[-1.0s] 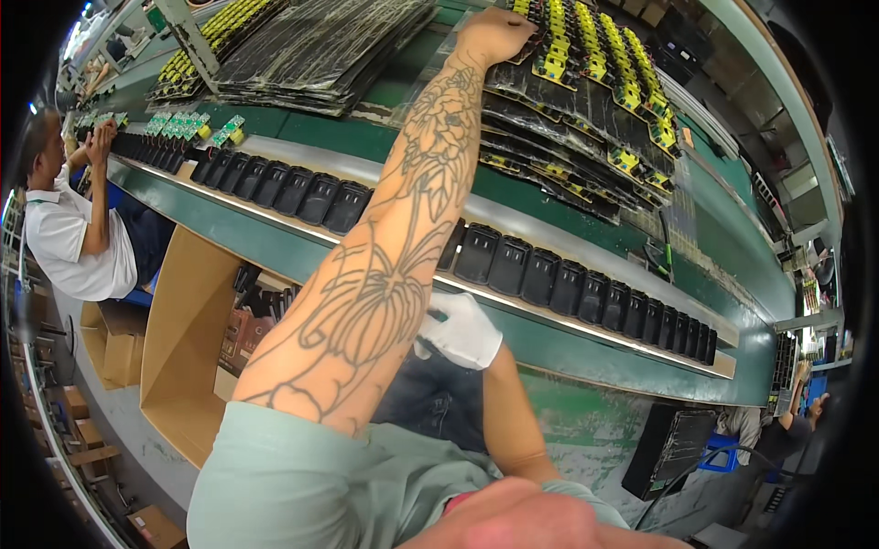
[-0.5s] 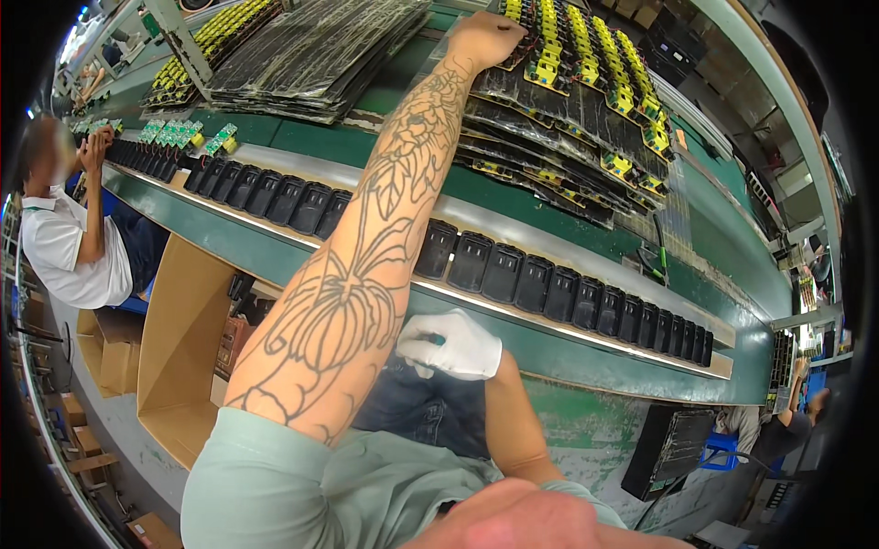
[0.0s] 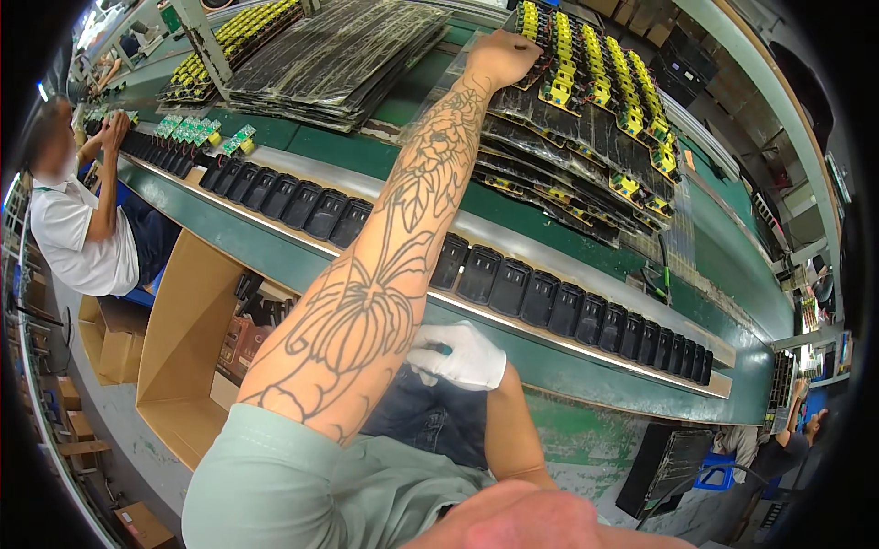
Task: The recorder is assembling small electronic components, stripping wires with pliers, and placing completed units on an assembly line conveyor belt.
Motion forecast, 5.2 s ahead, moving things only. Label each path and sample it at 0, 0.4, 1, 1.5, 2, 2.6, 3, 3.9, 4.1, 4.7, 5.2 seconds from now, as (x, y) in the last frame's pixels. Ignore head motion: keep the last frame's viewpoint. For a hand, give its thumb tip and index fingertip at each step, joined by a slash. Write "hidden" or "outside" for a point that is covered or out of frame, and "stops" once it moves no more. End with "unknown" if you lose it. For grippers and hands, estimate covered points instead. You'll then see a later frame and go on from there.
small yellow circuit board with wires: (530, 73) (530, 73) (530, 73) (506, 72) (544, 78) (387, 293) (409, 308) (481, 361) (484, 356) (468, 361) (438, 373)
left hand: (536, 49)/(536, 52) (534, 48)/(535, 52) (535, 50)/(535, 52) (512, 82)/(514, 59) (539, 93)/(518, 70) (390, 298)/(394, 256) (394, 314)/(404, 276) (456, 374)/(509, 314) (451, 368)/(522, 319) (438, 381)/(507, 290) (451, 389)/(517, 303)
right hand: (412, 358)/(411, 362) (414, 361)/(411, 362) (411, 358)/(409, 362) (407, 361)/(398, 363) (423, 348)/(416, 348) (395, 350)/(392, 371) (409, 374)/(406, 374) (488, 380)/(486, 372) (500, 388)/(496, 382) (486, 382)/(482, 354) (480, 378)/(483, 364)

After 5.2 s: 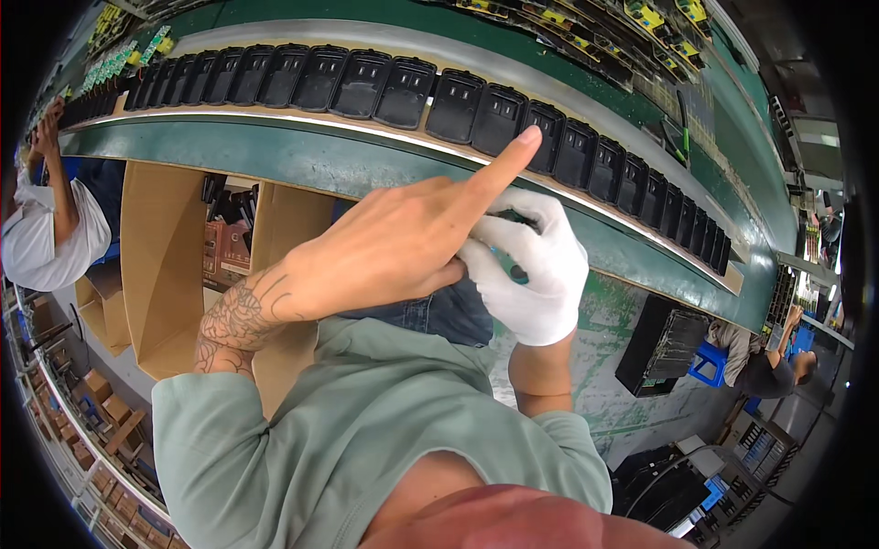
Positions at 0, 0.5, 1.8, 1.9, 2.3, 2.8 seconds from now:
small yellow circuit board with wires: (413, 241) (378, 259) (354, 202) (374, 167) (446, 102) (452, 106)
left hand: (434, 259)/(512, 142) (409, 278)/(404, 276) (379, 214)/(381, 208) (404, 182)/(409, 174) (455, 104)/(467, 99) (457, 107)/(471, 102)
right hand: (469, 244)/(472, 226) (440, 271)/(455, 264) (473, 307)/(481, 309) (476, 297)/(485, 300) (485, 258)/(492, 252) (486, 254)/(493, 248)

